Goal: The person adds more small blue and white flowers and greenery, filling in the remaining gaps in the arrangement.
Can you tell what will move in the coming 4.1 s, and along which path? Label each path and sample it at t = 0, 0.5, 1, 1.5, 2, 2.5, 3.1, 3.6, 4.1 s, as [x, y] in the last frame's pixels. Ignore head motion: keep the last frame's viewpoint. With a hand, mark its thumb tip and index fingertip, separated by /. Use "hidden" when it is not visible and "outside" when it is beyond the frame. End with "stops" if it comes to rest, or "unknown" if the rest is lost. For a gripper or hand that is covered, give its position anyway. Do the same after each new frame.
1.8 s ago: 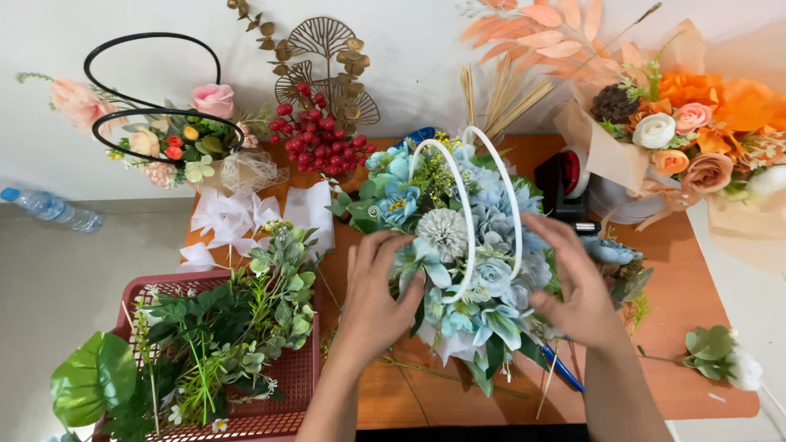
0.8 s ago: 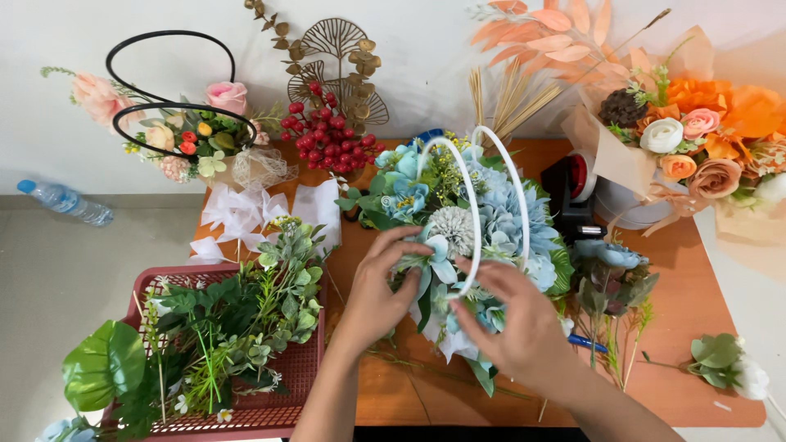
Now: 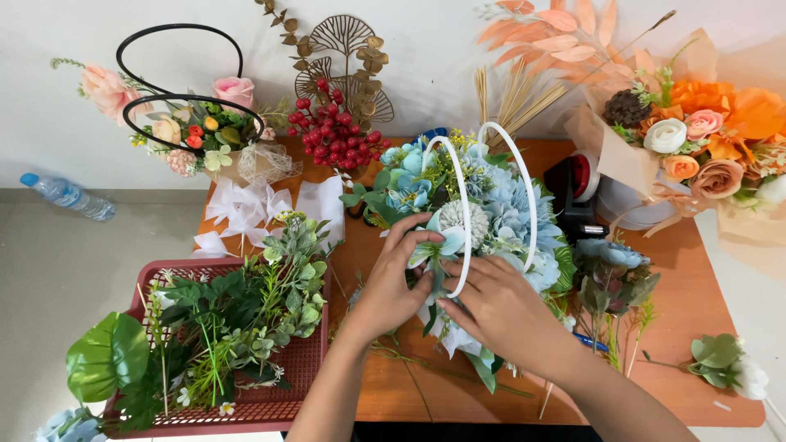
left hand: [428, 275]/[442, 246] [432, 282]/[446, 243] [402, 210]/[416, 187] [415, 207]/[410, 203] [422, 197]/[421, 183] [417, 198]/[417, 185] [408, 192]/[423, 176] [409, 204]/[422, 195] [400, 199]/[420, 196]
right hand: [439, 304]/[446, 283] [439, 301]/[449, 281] [472, 319]/[468, 254] [555, 299]/[555, 256] [581, 292]/[582, 256] [592, 291]/[590, 258] [592, 294]/[584, 267] [586, 294]/[576, 267] [579, 296]/[571, 268]

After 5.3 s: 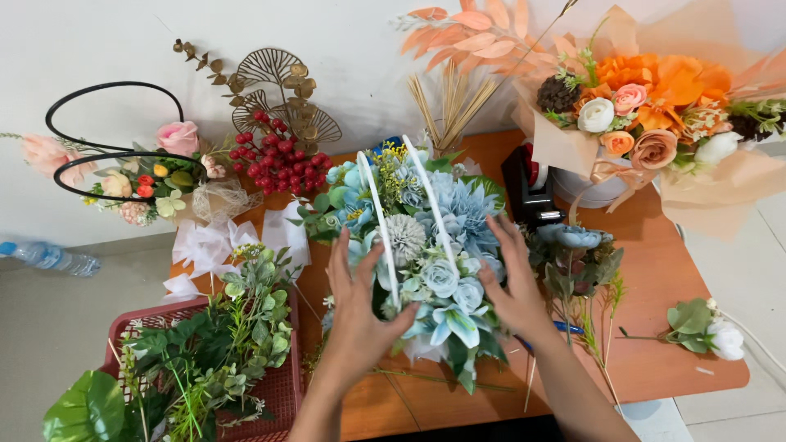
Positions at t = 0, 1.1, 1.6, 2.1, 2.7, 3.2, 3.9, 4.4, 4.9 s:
blue flower basket with white handles: [424, 250] [406, 268] [419, 266] [417, 258] stops
left hand: [423, 304]/[382, 240] [389, 178]/[387, 140] [400, 149]/[417, 128] [400, 251]/[338, 186] [372, 224]/[304, 166] [397, 211]/[408, 193] [408, 223]/[415, 196] [432, 220]/[446, 202] [450, 208]/[453, 199]
right hand: [480, 262]/[487, 217] [418, 235]/[409, 207] [398, 227]/[385, 211] [495, 223]/[534, 144] [486, 230]/[520, 163] [461, 203]/[437, 197] [439, 225]/[423, 224] [499, 223]/[485, 205] [489, 229]/[475, 214]

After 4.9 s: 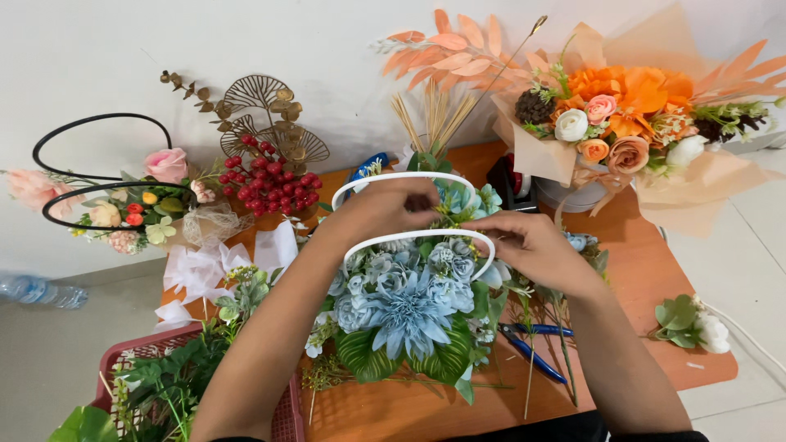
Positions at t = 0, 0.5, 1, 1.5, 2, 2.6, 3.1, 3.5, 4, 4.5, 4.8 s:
left hand: [437, 221]/[440, 212] [413, 213]/[407, 207] [414, 220]/[442, 205] [423, 228]/[434, 211] [414, 225]/[420, 218] [420, 216]/[433, 202] [413, 212]/[413, 206] [412, 207]/[416, 196] [346, 206]/[380, 195] [325, 262]/[336, 233] [328, 239]/[334, 222]
right hand: [476, 240]/[462, 226] [485, 252]/[480, 218] [486, 232]/[472, 212] [487, 235]/[471, 216] [465, 222]/[451, 206] [461, 219]/[449, 193] [429, 206]/[423, 194] [442, 205]/[436, 185] [496, 205]/[483, 190] [506, 211]/[490, 204] [374, 264]/[362, 252]

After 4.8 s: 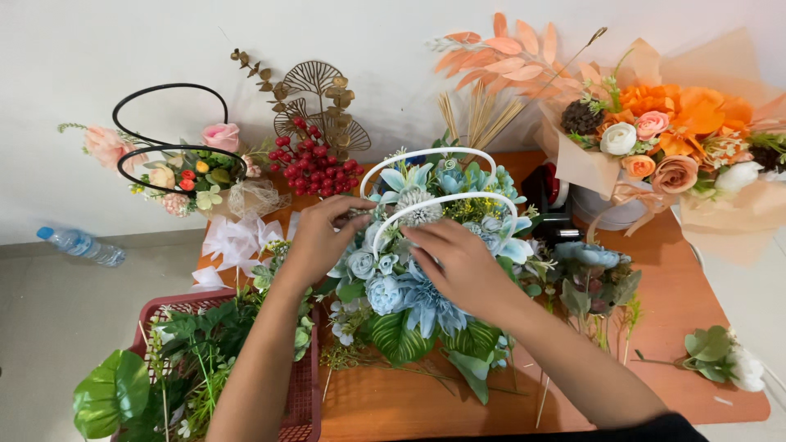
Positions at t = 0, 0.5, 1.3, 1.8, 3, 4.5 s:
left hand: [368, 220]/[376, 205] [367, 208]/[365, 194] [373, 188]/[376, 178] [392, 215]/[372, 190] [394, 196]/[406, 187] [372, 251]/[367, 221]
right hand: [413, 246]/[403, 235] [385, 218]/[391, 217] [383, 198]/[390, 198] [424, 240]/[416, 229] [396, 225]/[398, 228] [499, 255]/[500, 230]

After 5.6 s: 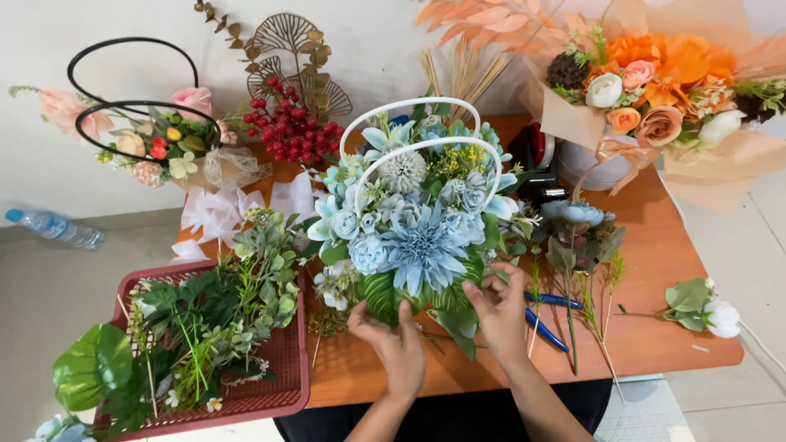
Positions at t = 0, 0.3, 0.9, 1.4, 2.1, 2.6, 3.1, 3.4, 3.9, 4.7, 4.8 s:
left hand: [402, 305]/[371, 302] [357, 310]/[358, 297] [343, 253]/[333, 261] [319, 217]/[303, 180] [299, 231]/[308, 204] [315, 257]/[315, 241] [297, 253]/[277, 216] [361, 289]/[340, 252] [361, 282]/[339, 250] [343, 258]/[339, 244] [347, 258]/[338, 246]
right hand: [469, 284]/[491, 269] [515, 268]/[526, 255] [474, 263]/[476, 254] [485, 215]/[548, 143] [488, 232]/[496, 210] [487, 244]/[495, 228] [513, 230]/[546, 183] [480, 273]/[484, 240] [481, 280]/[476, 248] [492, 273]/[488, 245] [491, 274]/[490, 246]

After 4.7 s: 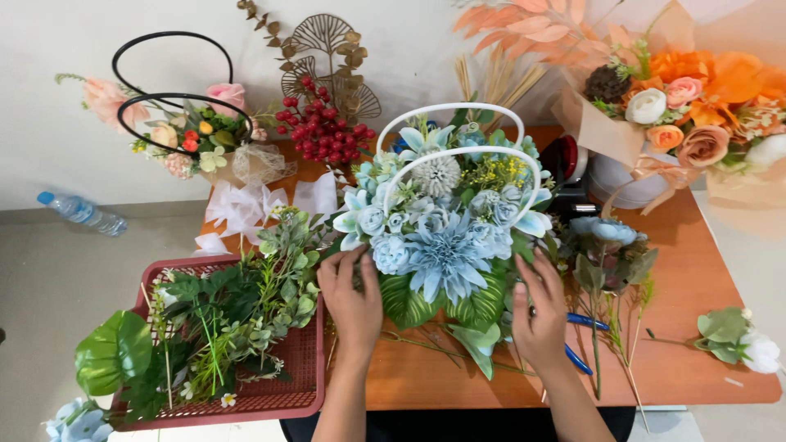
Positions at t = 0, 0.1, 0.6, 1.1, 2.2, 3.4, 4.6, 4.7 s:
left hand: [366, 260]/[363, 247] [370, 261]/[362, 248] [373, 266]/[375, 267] [354, 274]/[349, 266] [391, 251]/[336, 210] [532, 221]/[513, 191] [445, 212]/[424, 181] [416, 188]/[363, 139]
right hand: [519, 286]/[515, 258] [518, 287]/[517, 258] [515, 288]/[510, 259] [529, 267]/[537, 248] [561, 223]/[598, 195] [517, 237]/[513, 246] [554, 243]/[589, 226] [547, 216]/[593, 176]

